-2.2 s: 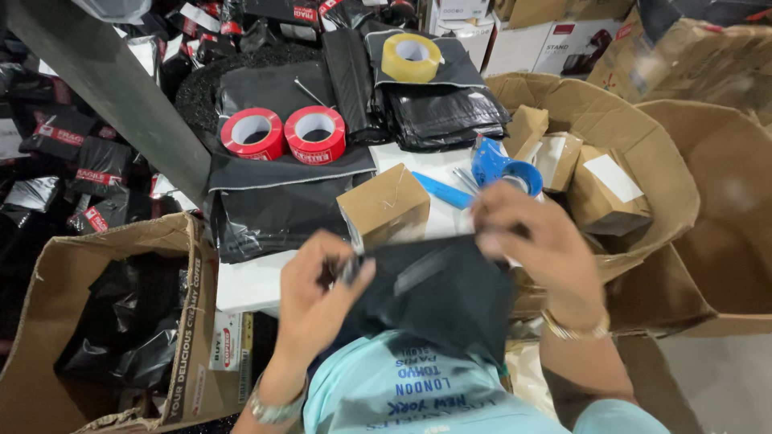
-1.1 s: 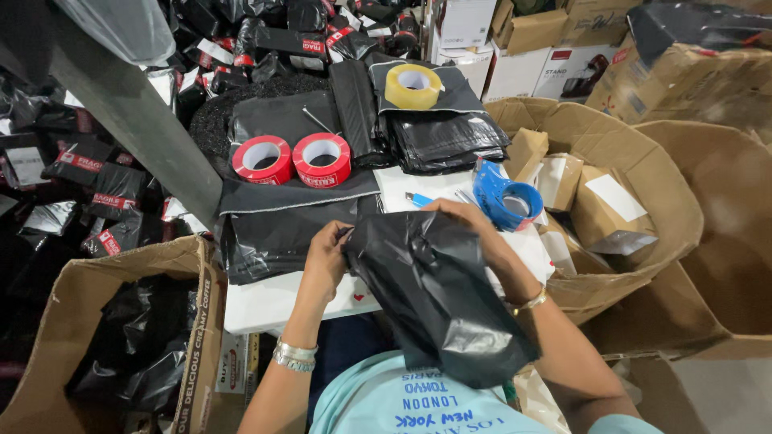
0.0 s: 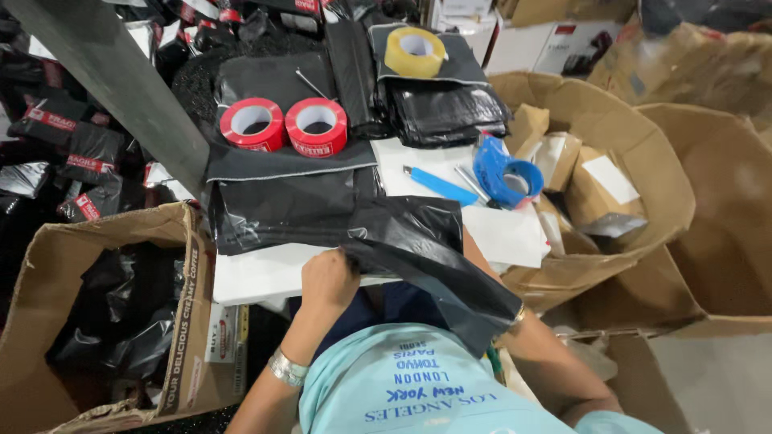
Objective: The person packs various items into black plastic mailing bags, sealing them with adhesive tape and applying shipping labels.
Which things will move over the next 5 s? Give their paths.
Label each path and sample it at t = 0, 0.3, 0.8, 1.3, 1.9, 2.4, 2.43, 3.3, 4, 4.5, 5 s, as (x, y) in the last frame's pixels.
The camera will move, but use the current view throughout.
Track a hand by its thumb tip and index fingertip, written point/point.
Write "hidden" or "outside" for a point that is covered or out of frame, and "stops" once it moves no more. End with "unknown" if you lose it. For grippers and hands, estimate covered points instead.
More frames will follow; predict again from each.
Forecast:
small brown cardboard box: hidden hidden (405, 216) (427, 278) (421, 281) hidden hidden hidden hidden hidden hidden
black plastic mailing bag: (422, 259) (419, 289) (386, 282) (423, 318) (446, 275) (399, 184) (402, 165) (385, 230) (389, 238) stops
left hand: (350, 262)/(344, 261) (349, 276)/(348, 236) (323, 246)/(322, 236) (326, 286)/(334, 273) (359, 302)/(350, 281) (302, 61)/(299, 77) (291, 60)/(288, 78) (357, 323)/(357, 307) (360, 324)/(338, 279) (356, 327)/(346, 290) (353, 330)/(343, 296)
right hand: (431, 261)/(421, 238) (426, 257)/(417, 240) (499, 234)/(487, 234) (535, 267)/(528, 278) (586, 248)/(572, 234) (522, 102)/(515, 91) (520, 99)/(512, 87) (451, 294)/(449, 286) (462, 293)/(455, 262) (421, 298)/(419, 293) (393, 341)/(396, 334)

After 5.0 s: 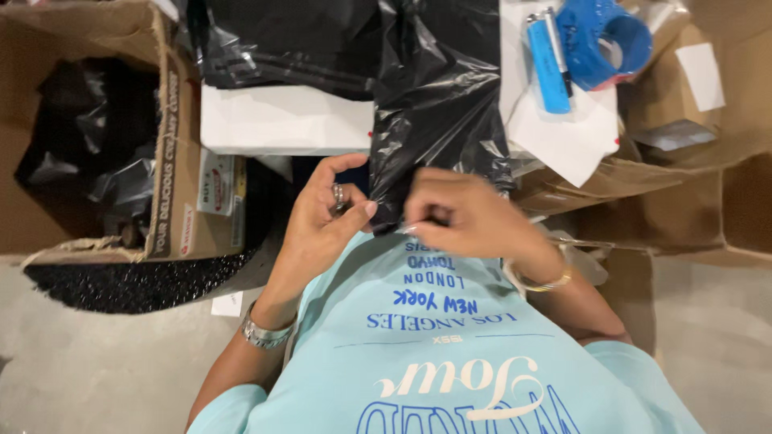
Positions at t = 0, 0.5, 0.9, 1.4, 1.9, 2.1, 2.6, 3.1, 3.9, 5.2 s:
black plastic mailing bag: (440, 102) (438, 94) (447, 96) (444, 107) (440, 102) (448, 100) (434, 69) (455, 40) (439, 53) (395, 67)
blue tape dispenser: (603, 42) (603, 42) (603, 42) (603, 42) (603, 42) (603, 42) (603, 42) (603, 42) outside (592, 98)
left hand: (372, 208)/(363, 164) (361, 204)/(353, 151) (369, 138)/(434, 132) (389, 187)/(401, 143) (378, 80)/(365, 109) (382, 90)/(355, 63) (438, 139)/(398, 67) (429, 133)/(458, 58) (425, 138)/(435, 85) (386, 92)/outside
right hand: (419, 230)/(425, 223) (723, 257)/(734, 239) (507, 185)/(507, 126) (509, 180)/(499, 140) (509, 86)/(521, 109) (531, 88)/(537, 84) (444, 119)/(479, 45) (466, 124)/(496, 65) outside (686, 116)/(647, 72)

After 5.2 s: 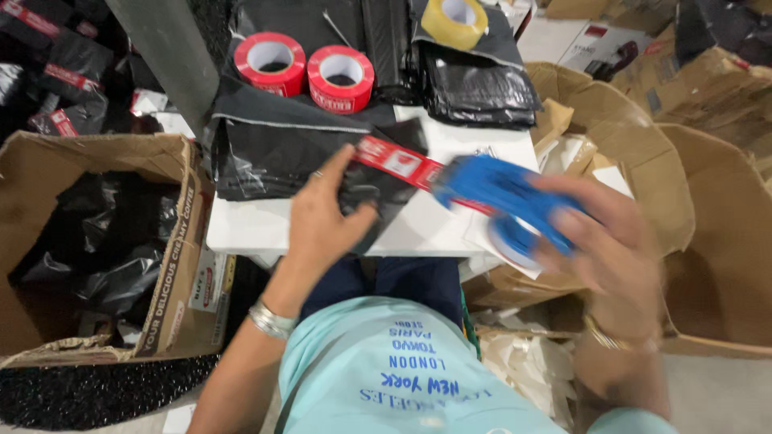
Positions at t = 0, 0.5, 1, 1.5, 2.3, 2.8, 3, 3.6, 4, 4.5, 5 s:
black plastic mailing bag: (376, 187) (367, 187) (380, 209) (400, 188) (430, 185) (434, 205) (435, 205) (446, 211) stops
blue tape dispenser: (507, 207) (514, 267) (481, 248) (530, 129) (540, 159) stops
white shipping label: (524, 232) (524, 232) (524, 232) (524, 232) (524, 232) (518, 233) (522, 233) (560, 174) (466, 196) (452, 190) (501, 221)
left hand: (369, 201)/(347, 144) (315, 165)/(327, 142) (302, 177)/(336, 161) (378, 215)/(409, 230) (434, 201)/(396, 124) (432, 216)/(433, 170) (431, 210)/(431, 169) (468, 266)/(457, 244) (443, 237)/(441, 188) (424, 225)/(422, 176) (464, 247)/(475, 210)
right hand: (565, 219)/(539, 191) (544, 289)/(543, 272) (490, 273)/(496, 257) (520, 154)/(534, 124) (547, 203)/(554, 192) (513, 247)/(531, 220) (509, 268)/(522, 225) (561, 216)/(565, 204) (479, 229)/(477, 221) (491, 240)/(487, 237) (486, 263)/(485, 257)

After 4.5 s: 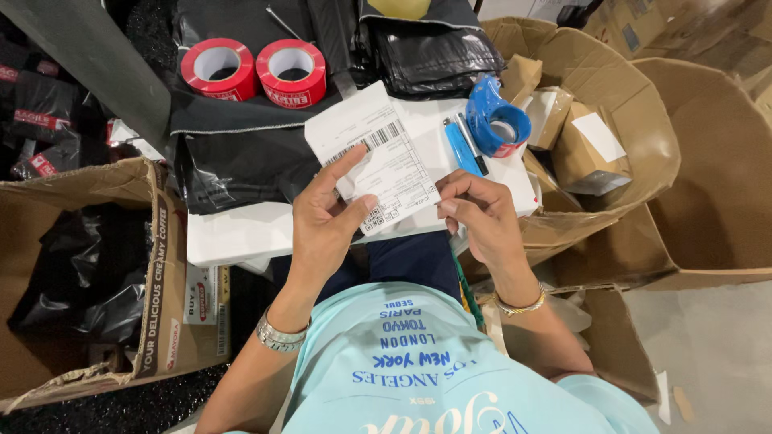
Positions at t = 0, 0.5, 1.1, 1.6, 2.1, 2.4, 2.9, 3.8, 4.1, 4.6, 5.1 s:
black plastic mailing bag: (308, 187) (308, 187) (308, 187) (308, 187) (331, 191) (340, 185) (336, 202) hidden hidden hidden hidden
white shipping label: (372, 159) (417, 180) (418, 199) (342, 166) (329, 182) (346, 174) (339, 201) hidden hidden hidden hidden
white label backing paper: hidden hidden hidden (416, 135) (448, 64) (509, 23) hidden hidden hidden hidden hidden
open cardboard box with bubble-wrapped item: (591, 149) (591, 149) (591, 149) (591, 149) (591, 149) (591, 149) (591, 149) (591, 149) (591, 149) (691, 57) (677, 53)
left hand: (375, 201)/(363, 153) (416, 215)/(419, 177) (397, 213)/(407, 204) (292, 192)/(303, 190) (310, 240)/(313, 232) (348, 185)/(340, 146) (322, 187)/(273, 153) (347, 69)/(351, 67) (474, 138)/(476, 138) (467, 178)/(471, 185) (457, 180)/(462, 185)
right hand: (447, 204)/(443, 202) (441, 228)/(439, 221) (431, 223)/(430, 217) (437, 128)/(429, 119) (459, 95)/(470, 76) (389, 120)/(390, 85) (373, 173)/(363, 148) (620, 127)/(614, 135) (596, 160)/(618, 158) (589, 176)/(626, 170) (632, 158)/(618, 183)

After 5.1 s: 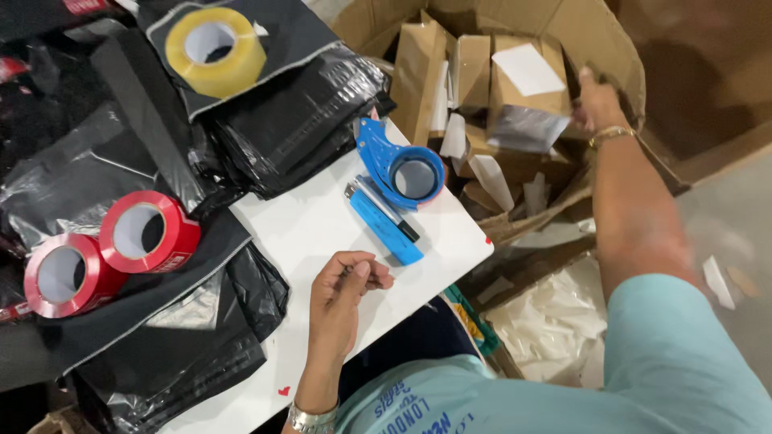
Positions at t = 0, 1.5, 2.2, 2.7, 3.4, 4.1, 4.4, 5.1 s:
open cardboard box with bubble-wrapped item: (528, 94) (312, 319) (190, 428) (210, 321) (185, 392) (188, 358) (177, 354) (185, 321)
white shipping label: hidden hidden hidden hidden hidden outside (364, 390) (399, 331)
left hand: (362, 264)/(372, 261) outside/(142, 398) outside (177, 396)/(118, 363) outside outside outside outside
right hand: (580, 64)/(575, 96) (418, 173)/(421, 164) (336, 302)/(372, 305) (342, 328)/(331, 244) (304, 364)/(307, 349) outside (387, 373)/(372, 361) (392, 310)/(346, 289)

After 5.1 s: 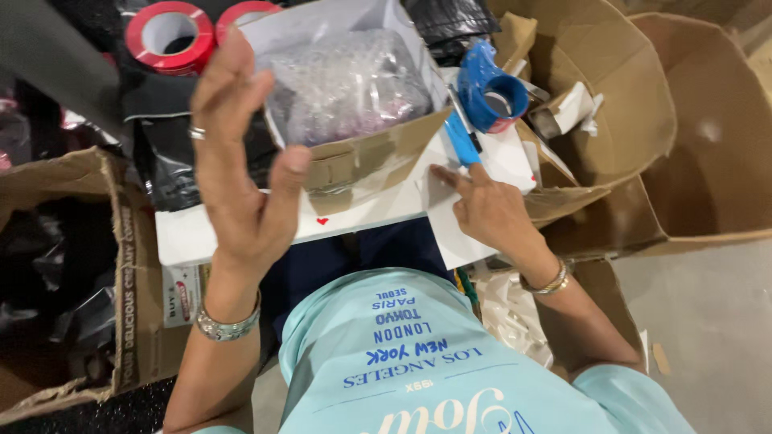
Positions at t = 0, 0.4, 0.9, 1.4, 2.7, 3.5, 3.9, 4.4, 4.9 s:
white shipping label: (464, 217) (440, 216) (417, 205) (422, 212) (419, 210) (416, 217) (398, 188) stops
black plastic mailing bag: hidden hidden (207, 154) (216, 147) (218, 150) (58, 103) (164, 280) (332, 284) (386, 241)
left hand: (310, 150)/(276, 84) (166, 135)/(150, 108) (238, 177)/(224, 148) (220, 158)/(217, 158) (191, 135)/(191, 124) (41, 110)/(35, 86) (320, 373)/(326, 333) (222, 282)/(227, 262) (257, 203)/(253, 229)
right hand: (462, 202)/(435, 169) (464, 188)/(458, 152) (394, 223)/(382, 198) (389, 220)/(383, 195) (389, 221)/(383, 193) (393, 227)/(387, 201) (414, 285)/(413, 230) (498, 200)/(475, 168) (567, 181)/(534, 196)

